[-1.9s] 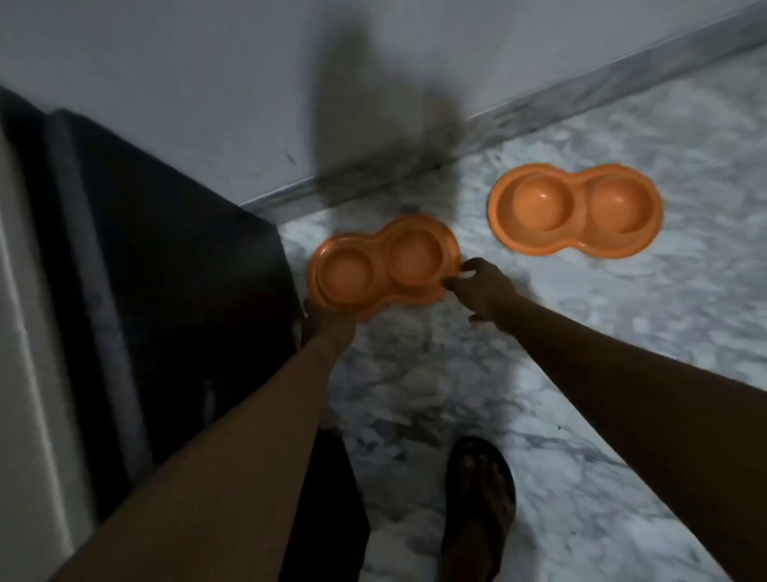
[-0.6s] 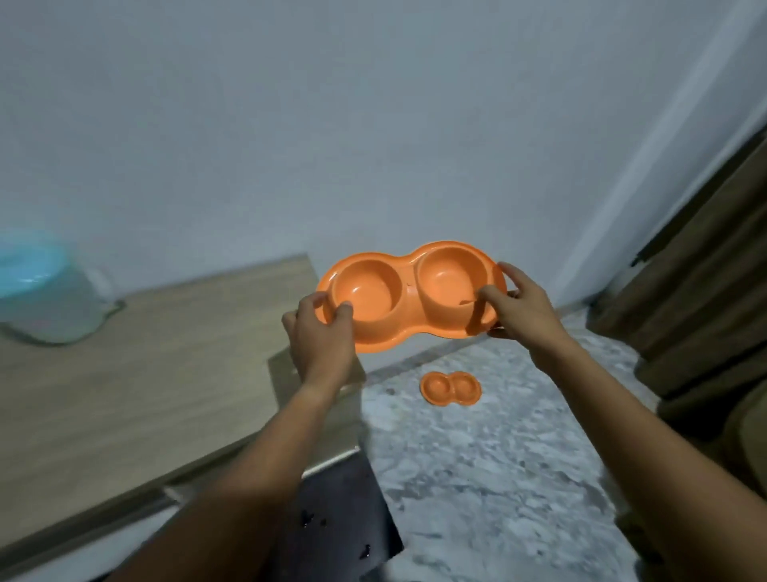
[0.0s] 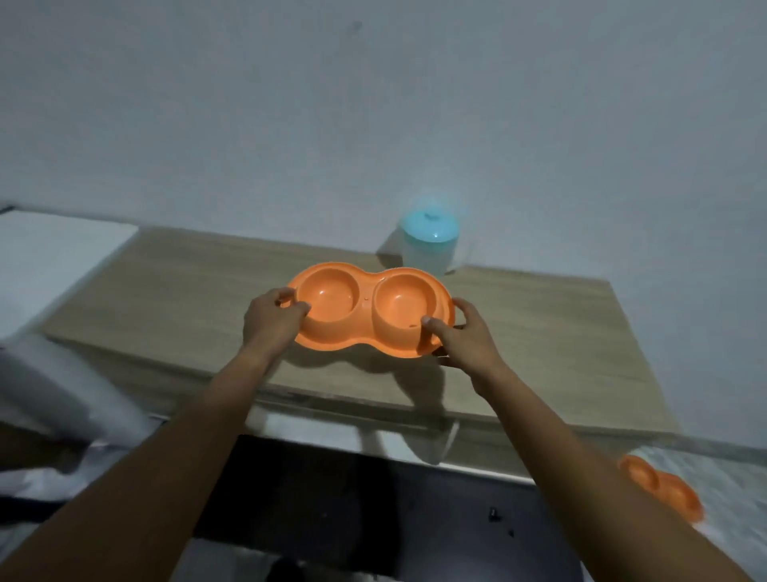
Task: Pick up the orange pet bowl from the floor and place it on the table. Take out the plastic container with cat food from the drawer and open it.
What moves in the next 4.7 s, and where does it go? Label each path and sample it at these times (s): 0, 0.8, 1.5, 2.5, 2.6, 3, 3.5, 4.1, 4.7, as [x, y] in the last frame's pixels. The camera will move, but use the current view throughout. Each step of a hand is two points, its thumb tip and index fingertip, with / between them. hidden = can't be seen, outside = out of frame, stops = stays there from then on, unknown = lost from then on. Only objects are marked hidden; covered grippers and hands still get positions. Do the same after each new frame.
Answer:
orange double pet bowl: [368, 308] [306, 310] stops
clear plastic food container: hidden hidden [255, 392] [227, 437] [207, 434] [149, 340] [184, 298] [184, 290] [178, 283]
clear container lid with blue rim: hidden hidden hidden [246, 423] [230, 419] [173, 328] [207, 295] [208, 290] [205, 288]
left hand: [307, 303]/[296, 290] [248, 301]/[244, 296] [241, 398]/[240, 390] [203, 443]/[201, 440] [177, 434]/[171, 444] [118, 329]/[112, 330] [162, 286]/[164, 286] [168, 285]/[165, 280] [203, 266]/[198, 281]
right hand: [422, 317]/[447, 299] [337, 315]/[364, 316] [288, 428]/[295, 423] [271, 439]/[263, 444] [258, 433]/[264, 427] [196, 341]/[200, 331] [223, 290]/[232, 301] [224, 290]/[232, 294] [179, 291]/[180, 312]

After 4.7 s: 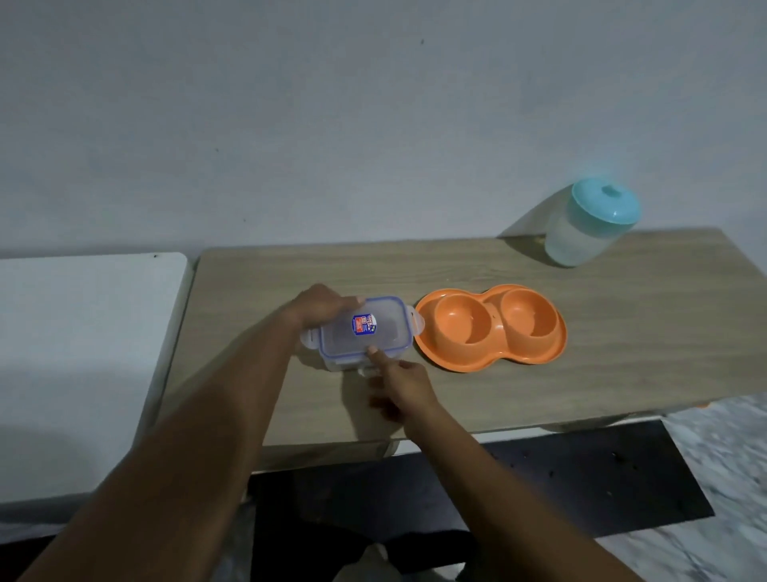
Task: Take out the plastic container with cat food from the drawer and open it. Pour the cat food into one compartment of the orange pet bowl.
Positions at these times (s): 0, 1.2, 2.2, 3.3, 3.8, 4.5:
clear plastic food container: [364, 336] [367, 311] [384, 301] [543, 272] [538, 280] [533, 284]
clear container lid with blue rim: [364, 326] [374, 334] [360, 389] stops
left hand: [366, 301]/[347, 319] [357, 342]/[356, 328] [353, 314]/[349, 308] [476, 368]/[438, 301] [472, 369]/[435, 304] [468, 370]/[435, 304]
right hand: [369, 345]/[371, 370] [395, 348]/[387, 345] [447, 311]/[452, 306] [564, 282]/[589, 250] [545, 288]/[573, 243] [537, 296]/[567, 244]

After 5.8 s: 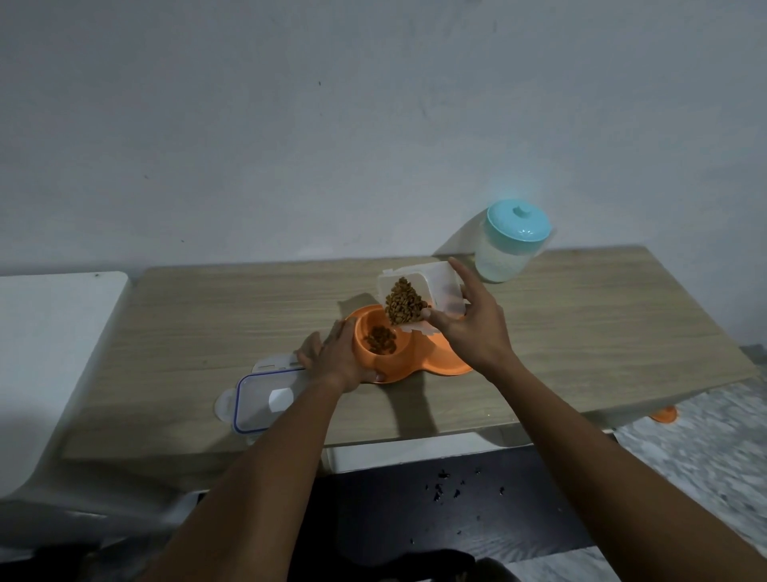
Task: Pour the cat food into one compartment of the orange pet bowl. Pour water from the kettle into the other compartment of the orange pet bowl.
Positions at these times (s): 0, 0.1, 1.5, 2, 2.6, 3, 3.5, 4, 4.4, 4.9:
orange double pet bowl: [411, 347] [411, 348] [412, 333] [426, 339] [456, 336] stops
clear plastic food container: [421, 296] [421, 297] [366, 272] stops
water pitcher with blue lid: [512, 240] [512, 240] [512, 240] [512, 240] [512, 240] [508, 243] [536, 265] [559, 306] [558, 326] [559, 327]
left hand: [389, 380]/[360, 319] [387, 379]/[359, 317] [383, 376]/[359, 315] [421, 368]/[370, 307] [450, 364]/[418, 305] [450, 365]/[418, 307] [450, 362]/[420, 305] [450, 359]/[420, 302] [448, 362]/[407, 304] [449, 363]/[408, 307]
right hand: [423, 311]/[452, 260] [424, 313]/[453, 263] [389, 265]/[390, 274] [476, 321]/[468, 310] [560, 224]/[562, 220] [537, 217]/[533, 247] [562, 247]/[565, 264] [581, 277]/[607, 309] [567, 289]/[587, 322] [567, 288]/[584, 317]

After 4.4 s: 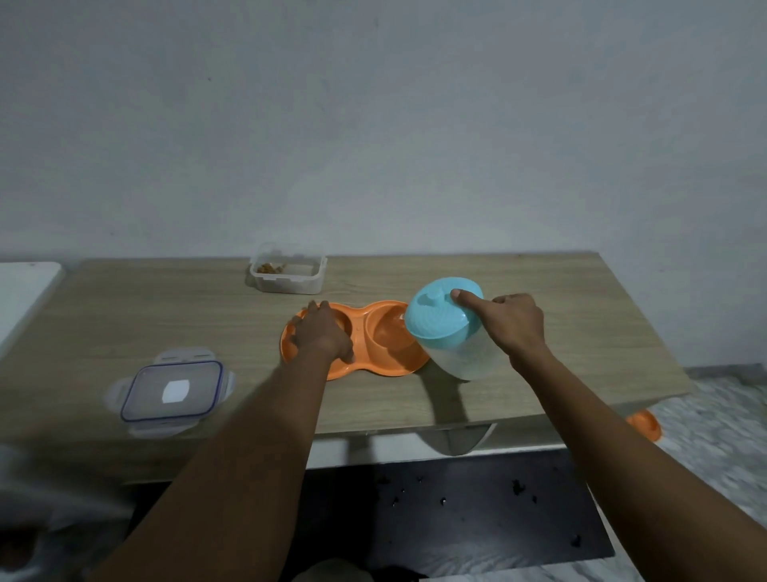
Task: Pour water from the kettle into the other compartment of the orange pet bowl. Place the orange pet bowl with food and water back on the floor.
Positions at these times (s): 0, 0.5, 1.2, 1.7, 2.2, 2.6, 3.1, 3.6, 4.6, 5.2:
water pitcher with blue lid: [454, 328] [458, 329] [463, 321] [463, 319] [463, 317] [465, 314] [452, 263] [401, 245] stops
left hand: [352, 362]/[319, 302] [353, 363]/[321, 305] [352, 362]/[322, 305] [352, 363]/[322, 304] [347, 356]/[325, 310] [353, 361]/[322, 303] [354, 363]/[322, 302] [356, 362]/[322, 302] [304, 330]/[293, 330] [300, 341]/[289, 334]
right hand: [456, 289]/[479, 324] [456, 288]/[480, 319] [455, 280]/[486, 315] [455, 278]/[485, 311] [455, 275]/[487, 309] [468, 273]/[491, 307] [473, 235]/[501, 271] [419, 217]/[431, 247] [424, 327]/[423, 341] [421, 337]/[432, 341]

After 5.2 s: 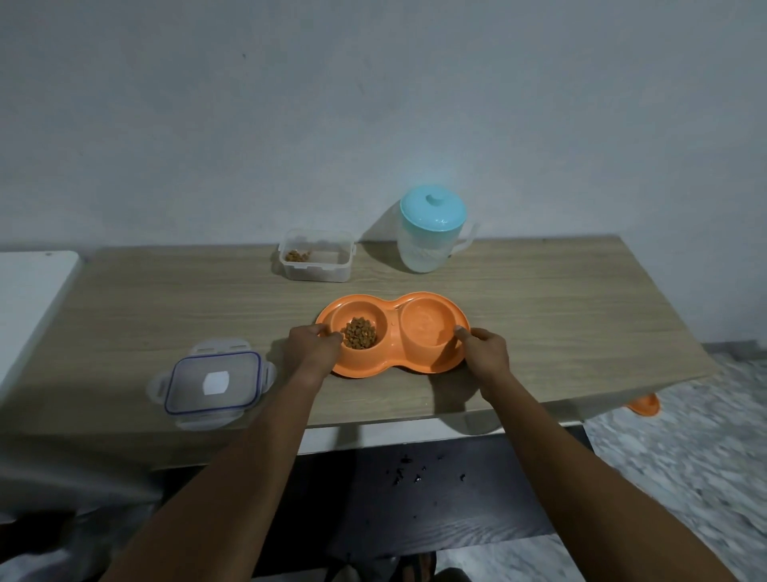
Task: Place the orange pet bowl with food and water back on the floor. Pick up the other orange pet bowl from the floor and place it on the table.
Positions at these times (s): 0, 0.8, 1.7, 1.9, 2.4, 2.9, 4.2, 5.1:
orange double pet bowl: [393, 334] [465, 328] outside outside outside [621, 382] [586, 394] [586, 394]
orange double pet bowl: [644, 406] [644, 406] [644, 406] [644, 406] [644, 406] [644, 406] [619, 394] [762, 333]
left hand: [341, 332]/[327, 324] [408, 318]/[393, 308] outside outside [761, 334]/[746, 321] [592, 386]/[587, 381] [611, 392]/[598, 384] outside/[733, 297]
right hand: [459, 325]/[466, 329] [547, 326]/[548, 331] outside outside outside [649, 386]/[647, 386] [650, 400]/[653, 408] outside

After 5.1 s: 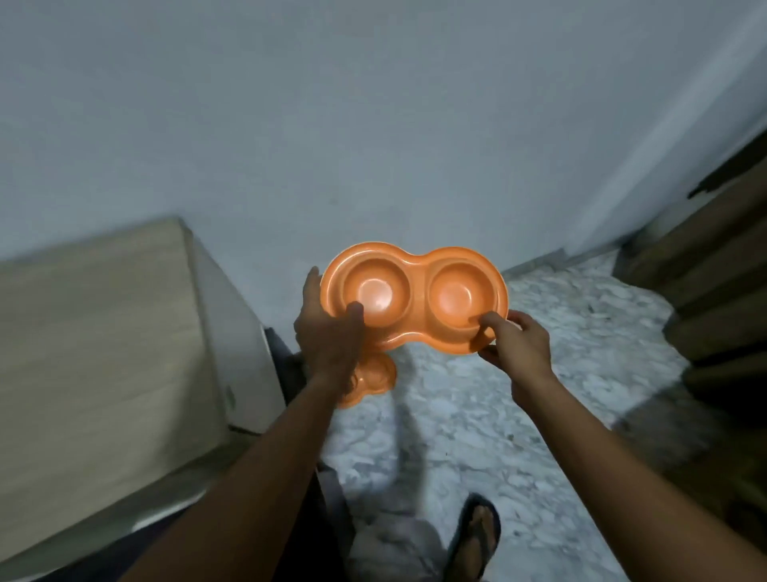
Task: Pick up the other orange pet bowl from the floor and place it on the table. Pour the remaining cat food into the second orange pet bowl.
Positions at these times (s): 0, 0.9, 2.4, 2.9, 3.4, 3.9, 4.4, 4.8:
orange double pet bowl: [415, 298] hidden outside outside outside outside outside outside
left hand: [355, 304]/[318, 271] outside outside outside outside outside outside outside
right hand: [481, 319]/[492, 315] outside outside outside outside outside outside outside

